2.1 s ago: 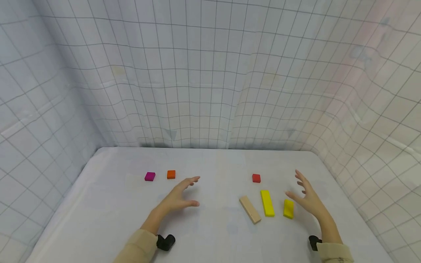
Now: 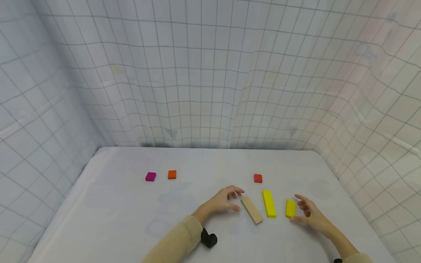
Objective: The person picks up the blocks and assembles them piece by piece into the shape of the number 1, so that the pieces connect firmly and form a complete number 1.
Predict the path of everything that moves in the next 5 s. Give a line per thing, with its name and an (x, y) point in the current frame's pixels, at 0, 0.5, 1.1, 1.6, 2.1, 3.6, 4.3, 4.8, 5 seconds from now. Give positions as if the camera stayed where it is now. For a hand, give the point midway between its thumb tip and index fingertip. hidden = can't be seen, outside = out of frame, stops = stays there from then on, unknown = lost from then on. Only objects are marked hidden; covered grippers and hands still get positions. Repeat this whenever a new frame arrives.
long natural wood block: (252, 210) (252, 210) (252, 209) (251, 210) (251, 211) (238, 211) (219, 212) (216, 215) (216, 216)
left hand: (236, 200) (239, 203) (240, 203) (239, 202) (238, 204) (223, 208) (205, 212) (201, 215) (201, 216)

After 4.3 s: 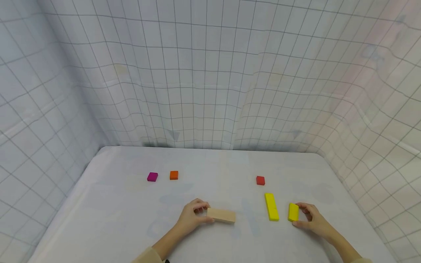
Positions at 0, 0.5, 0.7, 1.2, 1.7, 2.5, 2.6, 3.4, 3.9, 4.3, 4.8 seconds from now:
short yellow block: (293, 213) (294, 213) (294, 213) (294, 212) (293, 212) (293, 212) (294, 212) (289, 202) (275, 196) (262, 193) (245, 193)
right hand: (287, 213) (287, 213) (287, 213) (287, 213) (287, 213) (288, 212) (288, 211) (283, 203) (269, 196) (256, 193) (239, 194)

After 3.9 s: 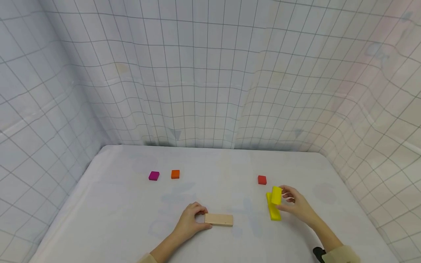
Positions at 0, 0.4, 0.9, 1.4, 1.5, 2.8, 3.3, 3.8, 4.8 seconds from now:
short yellow block: (276, 196) (263, 192) (247, 192) (233, 194) (232, 193) (221, 202) (221, 202) (220, 204) hidden
right hand: (270, 196) (257, 193) (241, 193) (227, 193) (226, 194) (215, 203) stops

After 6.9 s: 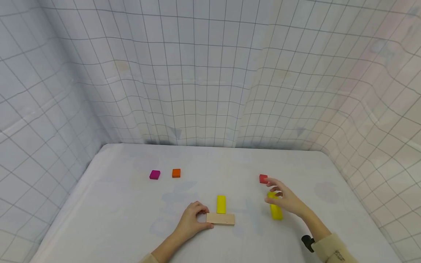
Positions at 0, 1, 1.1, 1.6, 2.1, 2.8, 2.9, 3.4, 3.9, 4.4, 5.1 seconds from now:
long yellow block: (275, 206) (275, 206) (275, 206) (275, 206) (275, 206) (275, 205) (275, 205) (274, 205) (273, 203) (272, 200) (255, 185)
right hand: (258, 189) (274, 199) (274, 199) (273, 202) (272, 203) stops

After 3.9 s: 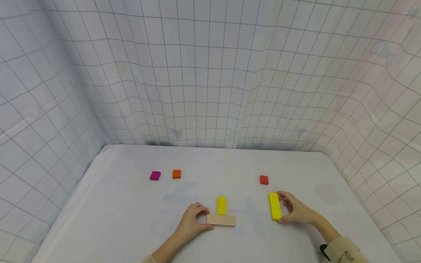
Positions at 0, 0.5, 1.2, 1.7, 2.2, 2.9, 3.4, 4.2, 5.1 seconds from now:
long yellow block: (274, 204) (273, 202) (256, 186) (246, 183) (234, 180) (225, 179) (223, 183) stops

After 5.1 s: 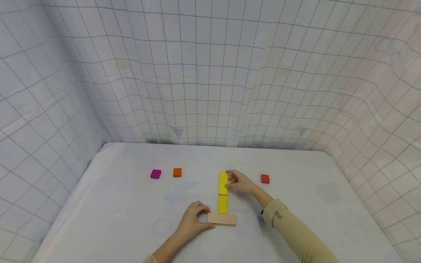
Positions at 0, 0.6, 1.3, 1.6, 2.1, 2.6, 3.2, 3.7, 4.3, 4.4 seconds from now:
right hand: (218, 179) (218, 180) (218, 179) (223, 174) (239, 167) (257, 167) (260, 174) (259, 178) stops

